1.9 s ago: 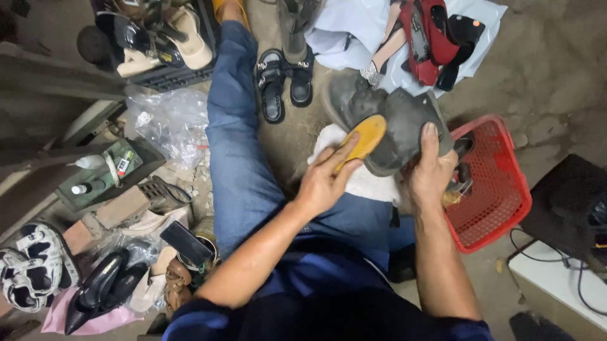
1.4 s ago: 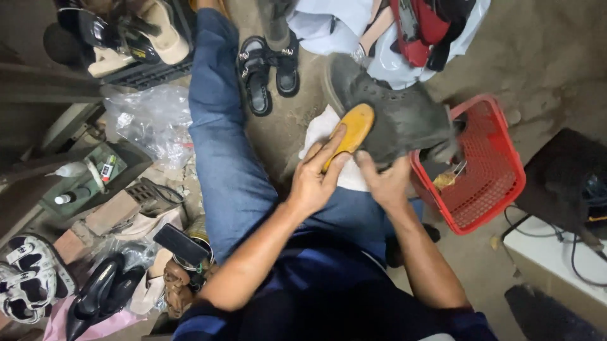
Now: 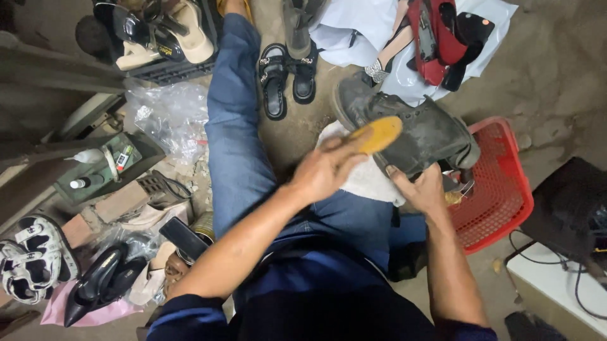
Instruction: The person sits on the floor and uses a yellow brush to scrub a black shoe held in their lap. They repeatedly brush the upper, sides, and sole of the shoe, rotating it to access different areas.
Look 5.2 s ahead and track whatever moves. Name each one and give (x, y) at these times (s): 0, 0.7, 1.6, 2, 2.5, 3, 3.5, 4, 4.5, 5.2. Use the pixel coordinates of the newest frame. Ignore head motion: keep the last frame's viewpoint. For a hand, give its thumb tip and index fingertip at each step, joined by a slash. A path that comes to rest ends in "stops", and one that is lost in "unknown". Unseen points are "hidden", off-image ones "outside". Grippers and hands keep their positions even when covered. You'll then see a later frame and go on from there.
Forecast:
yellow shoe brush: (373, 137) (338, 89) (349, 114) (351, 115) (370, 152) (326, 120) (366, 147) (298, 146) (316, 160) (285, 171)
black lace-up ankle boot: (413, 133) (414, 123) (410, 123) (399, 127) (399, 127) (382, 166) (380, 169) (443, 186) (385, 167) (391, 178)
white cloth: (362, 173) (362, 173) (362, 173) (362, 173) (362, 173) (362, 173) (362, 173) (362, 173) (346, 174) (340, 202)
left hand: (369, 158)/(368, 146) (335, 113)/(332, 88) (341, 142)/(341, 130) (345, 143)/(344, 124) (357, 177)/(364, 149) (323, 141)/(323, 121) (361, 176)/(358, 162) (317, 148)/(312, 157) (333, 185)/(315, 158) (290, 195)/(276, 166)
right hand: (393, 169)/(399, 153) (396, 155)/(400, 146) (394, 155)/(396, 143) (385, 167)/(392, 153) (419, 154)/(456, 137) (411, 105)/(408, 118) (427, 106)/(425, 114) (458, 123)/(457, 117) (428, 112)/(406, 118) (437, 120)/(433, 120)

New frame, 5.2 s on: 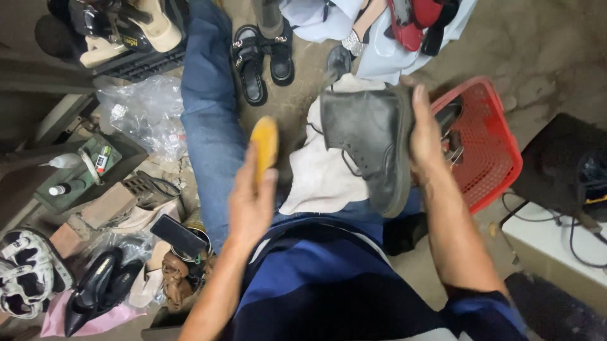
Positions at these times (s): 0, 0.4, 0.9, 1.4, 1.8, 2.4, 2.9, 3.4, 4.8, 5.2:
yellow shoe brush: (264, 147) (372, 124) (352, 78) (336, 122) (302, 112) (329, 105) (319, 74) (345, 94) (358, 112) (341, 116)
black lace-up ankle boot: (372, 140) (363, 129) (352, 128) (355, 121) (351, 126) (360, 105) (358, 105) (345, 101) (430, 33) (443, 47)
left hand: (271, 171)/(253, 143) (371, 161)/(367, 127) (352, 127)/(348, 106) (336, 156)/(333, 142) (310, 134)/(303, 113) (323, 140)/(322, 114) (322, 91)/(317, 86) (342, 125)/(334, 97) (352, 146)/(348, 117) (342, 142)/(341, 110)
right hand: (410, 68)/(409, 75) (402, 80)/(399, 80) (386, 75)/(391, 75) (390, 66)/(399, 68) (389, 72)/(394, 72) (400, 44)/(399, 45) (389, 43)/(394, 47) (381, 38)/(372, 41) (491, 53)/(515, 30) (488, 77)/(512, 69)

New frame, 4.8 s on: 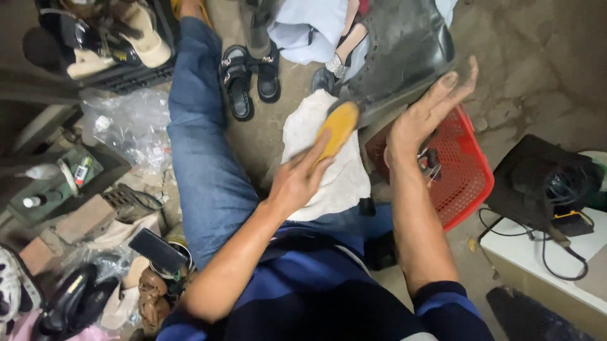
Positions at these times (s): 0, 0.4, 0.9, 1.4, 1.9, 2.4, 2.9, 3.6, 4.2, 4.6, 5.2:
yellow shoe brush: (336, 131) (320, 134) (358, 167) (329, 137) (307, 101) (328, 90) (340, 116) (306, 88) (320, 147) (336, 102) (372, 82)
black lace-up ankle boot: (398, 62) (412, 74) (407, 143) (380, 153) (358, 131) (361, 118) (354, 61) (287, 73) (332, 62) (347, 58) (370, 43)
left hand: (331, 163)/(326, 135) (321, 158)/(319, 128) (346, 198)/(354, 172) (326, 170)/(325, 152) (312, 139)/(308, 136) (352, 164)/(358, 154) (330, 155)/(331, 122) (307, 132)/(300, 95) (312, 181)/(314, 159) (322, 147)/(319, 107) (358, 120)/(360, 89)
right hand: (450, 80)/(471, 61) (452, 101)/(473, 95) (384, 200)/(403, 173) (359, 199)/(372, 176) (344, 170)/(358, 139) (350, 165)/(360, 138) (365, 110)/(394, 67) (312, 130)/(328, 79) (351, 124)/(372, 61) (371, 97)/(394, 41) (440, 39)/(396, 18)

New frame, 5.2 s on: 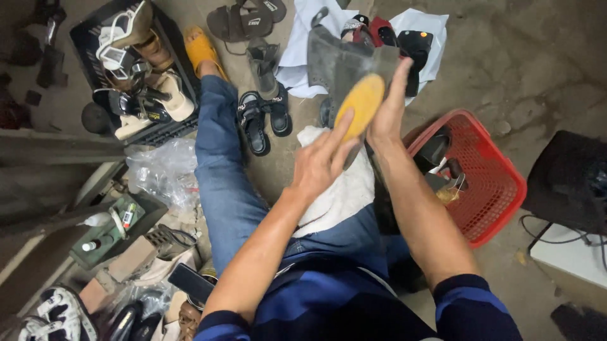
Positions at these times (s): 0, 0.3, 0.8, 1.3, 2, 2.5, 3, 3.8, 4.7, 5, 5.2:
yellow shoe brush: (358, 108) (335, 140) (285, 94) (346, 156) (296, 147) (331, 170) (308, 157) (329, 165) (316, 155) (308, 157) (308, 160)
black lace-up ankle boot: (351, 76) (335, 86) (293, 118) (349, 140) (351, 136) (346, 142) (338, 140) (328, 139) (319, 139) (319, 133) (313, 132)
left hand: (353, 143)/(347, 116) (334, 169)/(326, 146) (285, 136)/(272, 101) (345, 188)/(341, 159) (296, 172)/(293, 149) (330, 195)/(331, 172) (312, 180)/(311, 177) (329, 188)/(324, 165) (323, 181)/(317, 154) (315, 185)/(307, 159) (316, 185)/(306, 159)
right hand: (410, 64)/(372, 52) (375, 73)/(365, 58) (299, 161)/(310, 94) (358, 171)/(365, 123) (357, 167)/(343, 153) (354, 158)/(382, 131) (347, 162)/(364, 132) (346, 156)/(354, 131) (327, 176)/(342, 135) (325, 177)/(333, 134) (329, 168)/(332, 131)

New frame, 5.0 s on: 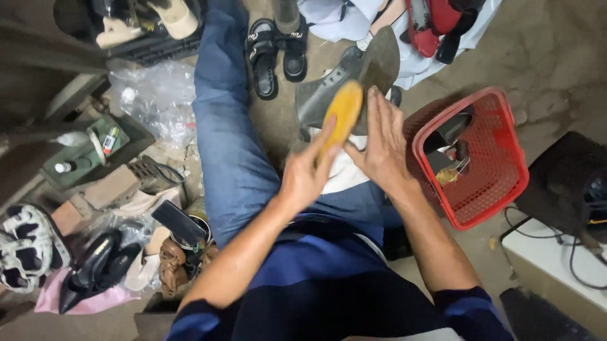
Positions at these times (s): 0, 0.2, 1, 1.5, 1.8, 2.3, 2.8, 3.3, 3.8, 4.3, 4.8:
yellow shoe brush: (340, 117) (339, 119) (321, 91) (338, 91) (348, 111) (346, 83) (354, 132) (331, 138) (362, 133) (353, 147) (334, 143)
black lace-up ankle boot: (351, 90) (345, 87) (344, 82) (339, 86) (338, 95) (344, 109) (351, 113) (363, 118) (372, 112) (383, 113) (390, 116)
left hand: (340, 150)/(338, 118) (341, 150)/(337, 117) (324, 117)/(313, 89) (335, 124)/(334, 93) (337, 146)/(342, 120) (347, 116)/(345, 97) (351, 162)/(352, 143) (329, 168)/(330, 145) (354, 164)/(357, 145) (347, 176)/(350, 153) (325, 171)/(329, 151)
right hand: (344, 142)/(369, 94) (352, 133)/(369, 90) (343, 112)/(356, 70) (341, 127)/(364, 88) (348, 140)/(372, 102) (345, 156)/(371, 118) (346, 161)/(381, 124) (360, 162)/(397, 131) (390, 121)/(416, 91) (401, 122)/(429, 98) (407, 128)/(437, 100)

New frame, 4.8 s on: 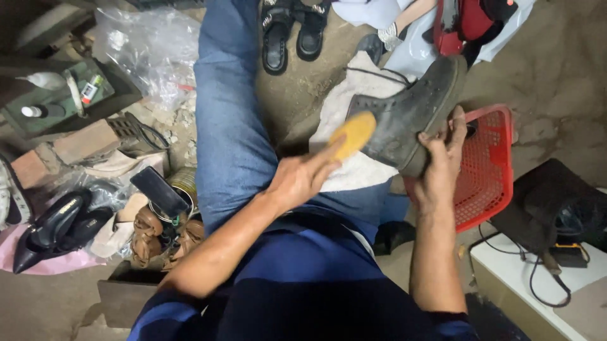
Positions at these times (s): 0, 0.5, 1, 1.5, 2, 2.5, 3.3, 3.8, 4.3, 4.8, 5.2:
yellow shoe brush: (349, 138) (374, 144) (386, 85) (389, 109) (377, 99) (382, 109) (380, 93) (369, 86) (357, 73) (377, 114) (376, 91)
black lace-up ankle boot: (410, 118) (387, 114) (383, 125) (380, 151) (387, 146) (395, 147) (391, 143) (393, 142) (406, 139) (396, 145) (380, 143)
left hand: (335, 166)/(342, 145) (367, 172)/(376, 139) (397, 153)/(396, 110) (370, 137)/(390, 114) (363, 126)/(373, 118) (359, 128)/(367, 120) (358, 118)/(364, 92) (361, 112)/(363, 106) (347, 104)/(350, 89) (373, 137)/(382, 100) (376, 117)/(373, 78)
right hand: (426, 135)/(460, 111) (423, 112)/(437, 87) (403, 123)/(417, 90) (388, 160)/(398, 106) (401, 149)/(403, 100) (415, 148)/(407, 105) (409, 143)/(413, 108) (430, 129)/(432, 114) (439, 113)/(429, 100) (393, 150)/(418, 95) (377, 117)/(404, 74)

